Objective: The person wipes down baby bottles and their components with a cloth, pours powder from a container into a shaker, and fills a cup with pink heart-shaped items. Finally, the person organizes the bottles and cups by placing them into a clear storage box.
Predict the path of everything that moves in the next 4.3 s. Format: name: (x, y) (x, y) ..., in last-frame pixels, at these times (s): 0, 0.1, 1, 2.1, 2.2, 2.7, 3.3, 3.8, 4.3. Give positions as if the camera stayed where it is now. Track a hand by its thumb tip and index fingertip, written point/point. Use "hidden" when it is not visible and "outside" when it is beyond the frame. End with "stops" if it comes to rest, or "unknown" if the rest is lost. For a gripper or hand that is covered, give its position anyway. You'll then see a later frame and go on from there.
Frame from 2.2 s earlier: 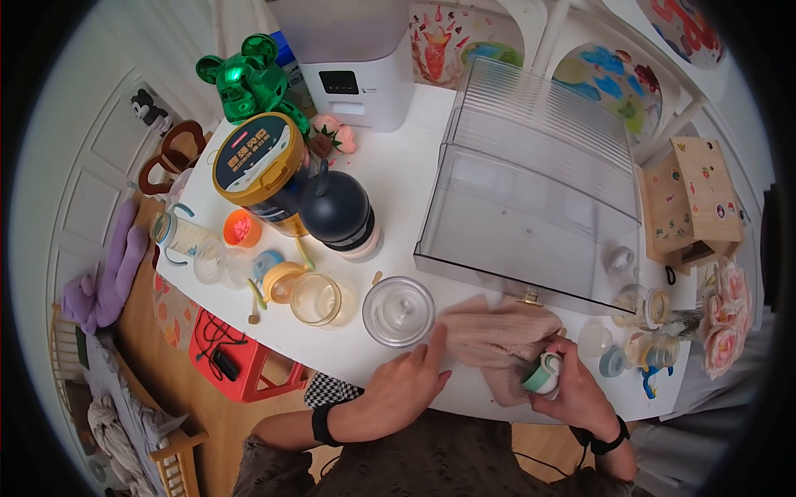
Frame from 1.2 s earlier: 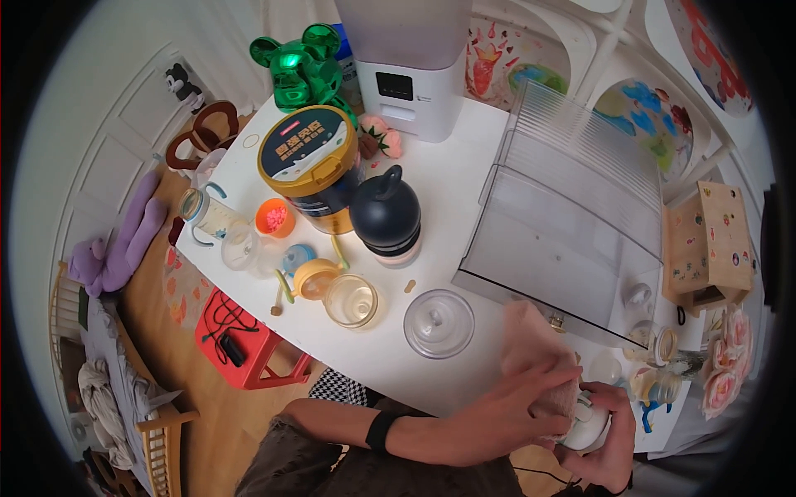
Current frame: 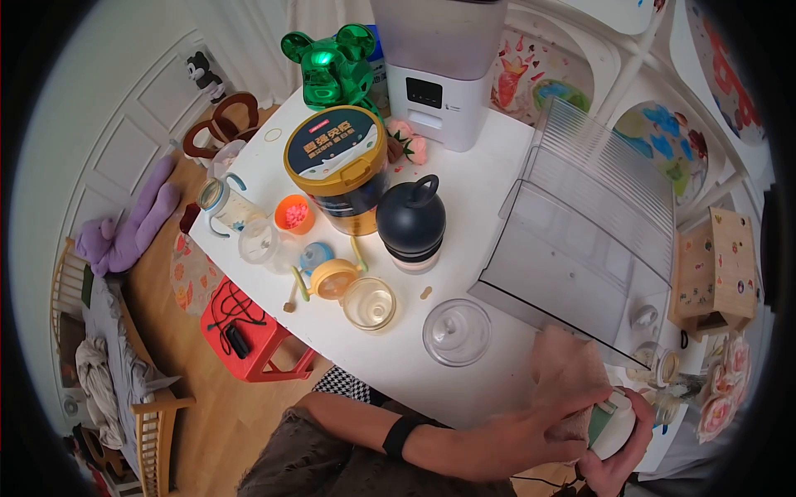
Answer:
pink cloth: (567, 373) (570, 375) (571, 383) (543, 346) stops
green and white flip lid with straw: (609, 424) (613, 421) (694, 455) (589, 411) (581, 411) (586, 415) (611, 399) (589, 401) (585, 401)
left hand: (555, 460)/(563, 450) (558, 459)/(565, 450) (536, 429)/(561, 417) (572, 448)/(606, 376) (559, 449)/(598, 374) (552, 481)/(600, 363) (586, 450)/(608, 334) (572, 470)/(594, 339) (565, 449)/(599, 347)

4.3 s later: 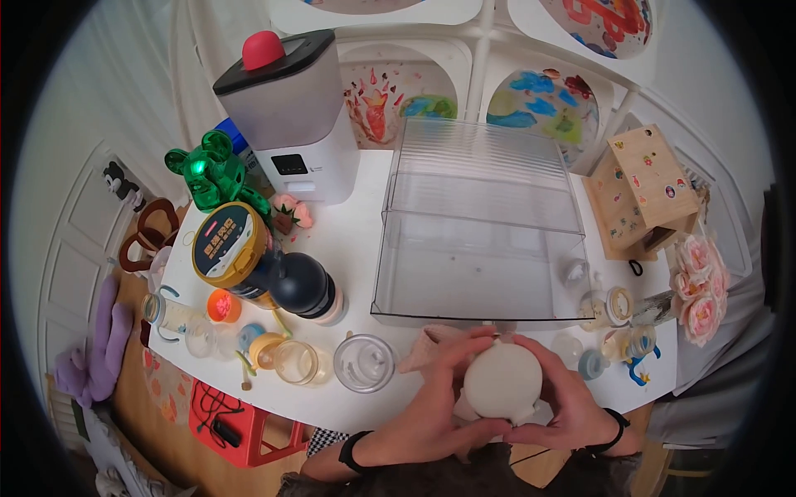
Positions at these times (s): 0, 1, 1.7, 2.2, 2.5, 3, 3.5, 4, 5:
green and white flip lid with straw: (502, 383) (501, 377) (494, 386) (506, 400) (510, 409) (520, 403) (522, 403) (526, 409) (507, 376)
left hand: (508, 430)/(487, 332) (505, 434)/(497, 326) (510, 435)/(492, 338) (508, 443)/(499, 381) (503, 437)/(500, 391) (504, 444)/(521, 378) (512, 436)/(521, 374) (502, 443)/(525, 403) (514, 436)/(502, 327)
right hand: (497, 447)/(511, 342) (497, 431)/(511, 383) (507, 425)/(506, 342) (514, 450)/(505, 369) (516, 455)/(507, 383) (511, 460)/(526, 381) (511, 455)/(525, 378) (506, 459)/(524, 386) (500, 431)/(502, 324)

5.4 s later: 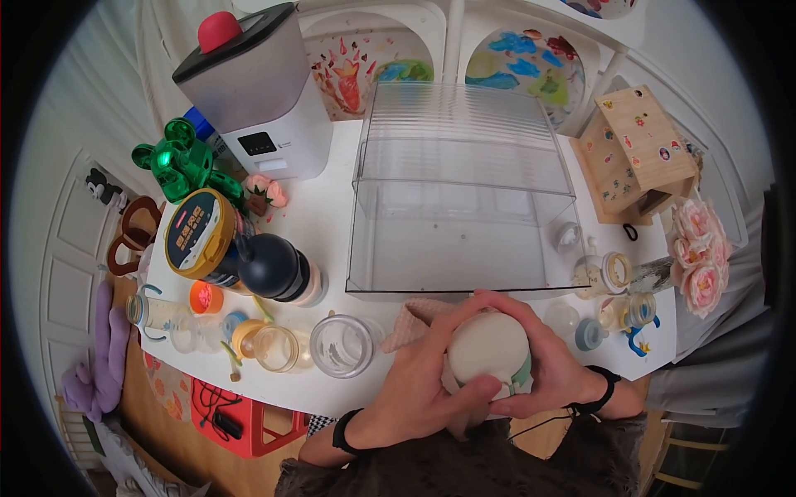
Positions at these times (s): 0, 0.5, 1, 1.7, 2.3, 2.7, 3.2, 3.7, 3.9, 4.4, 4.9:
pink cloth: (417, 323) (417, 323) (450, 343) (543, 330) (590, 315) (545, 310) (502, 314) (479, 305) (495, 334) (475, 341) (459, 346)
green and white flip lid with straw: (489, 354) (480, 372) (400, 407) (495, 365) (500, 365) (507, 378) (481, 391) (431, 375) (445, 388) (406, 425) (456, 470)
left hand: (501, 383)/(478, 298) (487, 461)/(467, 319) (456, 457)/(351, 355) (509, 415)/(471, 335) (495, 413)/(466, 320) (499, 439)/(491, 332) (501, 428)/(481, 333) (475, 436)/(409, 331) (488, 444)/(422, 352) (357, 393)/(440, 382) outside/(491, 490)
right hand: (486, 414)/(485, 295) (478, 441)/(483, 303) (481, 382)/(481, 337) (552, 417)/(548, 384) (648, 342)/(618, 322) (581, 359)/(597, 316) (524, 364)/(524, 344) (516, 383)/(503, 373) (500, 416)/(493, 403) (505, 403)/(501, 396) (503, 387)/(485, 356)

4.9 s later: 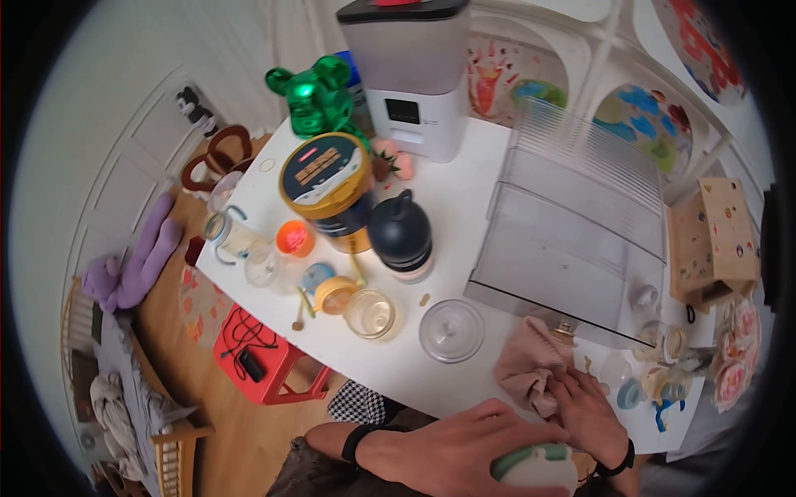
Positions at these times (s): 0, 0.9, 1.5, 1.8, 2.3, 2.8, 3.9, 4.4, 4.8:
green and white flip lid with straw: (537, 470) (403, 380) (399, 366) (392, 359) (388, 356) (391, 349) (384, 323) stops
clear printed bottle: (451, 331) (451, 331) (517, 270) (491, 141) (447, 177) (445, 180) (445, 192) stops
left hand: outside/(571, 489) (380, 405)/(425, 381) (384, 390)/(419, 362) (367, 368)/(405, 348) (377, 382)/(401, 352) (372, 369)/(399, 342) (380, 370)/(389, 320) (411, 267)/(378, 181) (348, 216)/(337, 139)
right hand: (553, 415)/(551, 381) (459, 384)/(450, 301) (532, 325)/(546, 191) (505, 171)/(524, 83) (442, 207)/(449, 151) (444, 208)/(448, 147) (576, 315)/(581, 229) (604, 363)/(626, 295) (607, 346)/(612, 308)

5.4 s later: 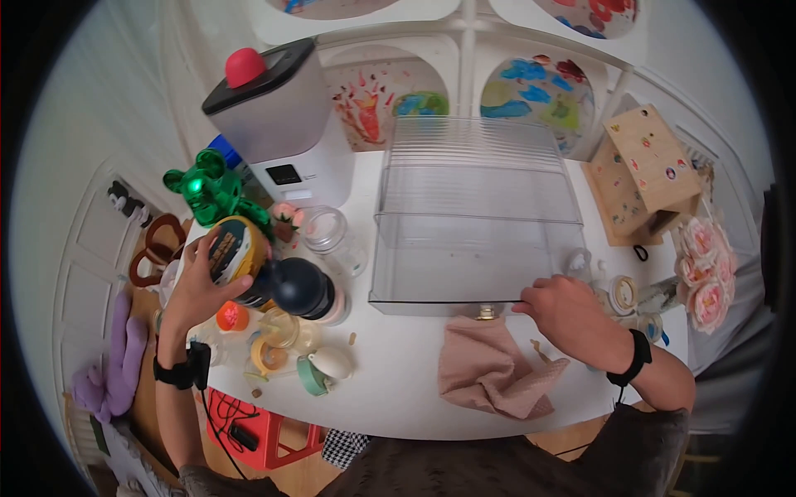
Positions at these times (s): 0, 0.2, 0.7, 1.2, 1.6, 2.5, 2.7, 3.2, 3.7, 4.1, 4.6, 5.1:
pink cloth: (491, 369) (491, 369) (491, 369) (491, 369) (477, 357) (567, 397) (700, 396) (695, 352) (673, 350) stops
gold and navy powder tub: (241, 260) (242, 258) (239, 258) (242, 256) (236, 254) (150, 291) (246, 360) (475, 406) (476, 377) (476, 371) (466, 375) (463, 377)
clear storage box with drawer: (479, 225) (485, 222) (483, 213) (478, 203) stops
left hand: (248, 281)/(216, 229) (250, 278)/(217, 226) (254, 276)/(220, 219) (254, 277)/(220, 211) (243, 272)/(217, 209) (142, 386)/(65, 203) outside/(121, 260) (460, 475)/(515, 375) (464, 432)/(506, 339) (465, 433)/(502, 346) (449, 421)/(447, 327) (458, 418)/(441, 320)
right hand: (521, 310)/(536, 310) (522, 299)/(537, 301) (524, 281)/(541, 286) (517, 379)/(508, 341) (506, 407)/(499, 392) (608, 428)/(606, 409) (708, 411)/(724, 390) (710, 357)/(720, 351) (677, 355)/(691, 342) (557, 412)/(579, 362) (470, 438)/(474, 377) (473, 425)/(482, 368)

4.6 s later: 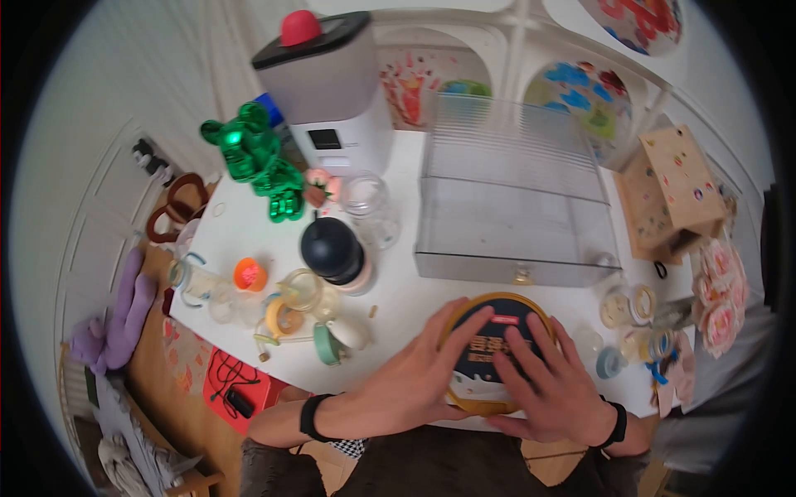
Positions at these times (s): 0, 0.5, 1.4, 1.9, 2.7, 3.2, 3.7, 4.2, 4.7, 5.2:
gold and navy powder tub: (495, 354) (495, 355) (506, 425) (505, 386) (486, 440) stops
shaker bottle with black top: (347, 268) (347, 268) (347, 268) (347, 268) (350, 259) (442, 349) (461, 360) (440, 371) (459, 333) (435, 298)
black domed cap with loop: (330, 246) (330, 246) (330, 246) (330, 246) (336, 237) (470, 347) (487, 362) (478, 366) (492, 327) (608, 290)
left hand: (467, 404)/(483, 302) (477, 401)/(479, 294) (508, 403)/(485, 303) (438, 378)/(402, 283) (354, 281)/(320, 209) (468, 416)/(382, 230) (465, 422)/(457, 321) (440, 436)/(467, 349) (471, 400)/(433, 288) (440, 370)/(437, 274)
right hand: (486, 424)/(499, 360) (489, 412)/(508, 352) (657, 229)/(646, 241) (616, 263)/(638, 225) (634, 283)/(635, 262) (459, 442)/(515, 295) (446, 425)/(485, 306) (458, 432)/(465, 321) (440, 412)/(505, 251) (557, 351)/(615, 229)

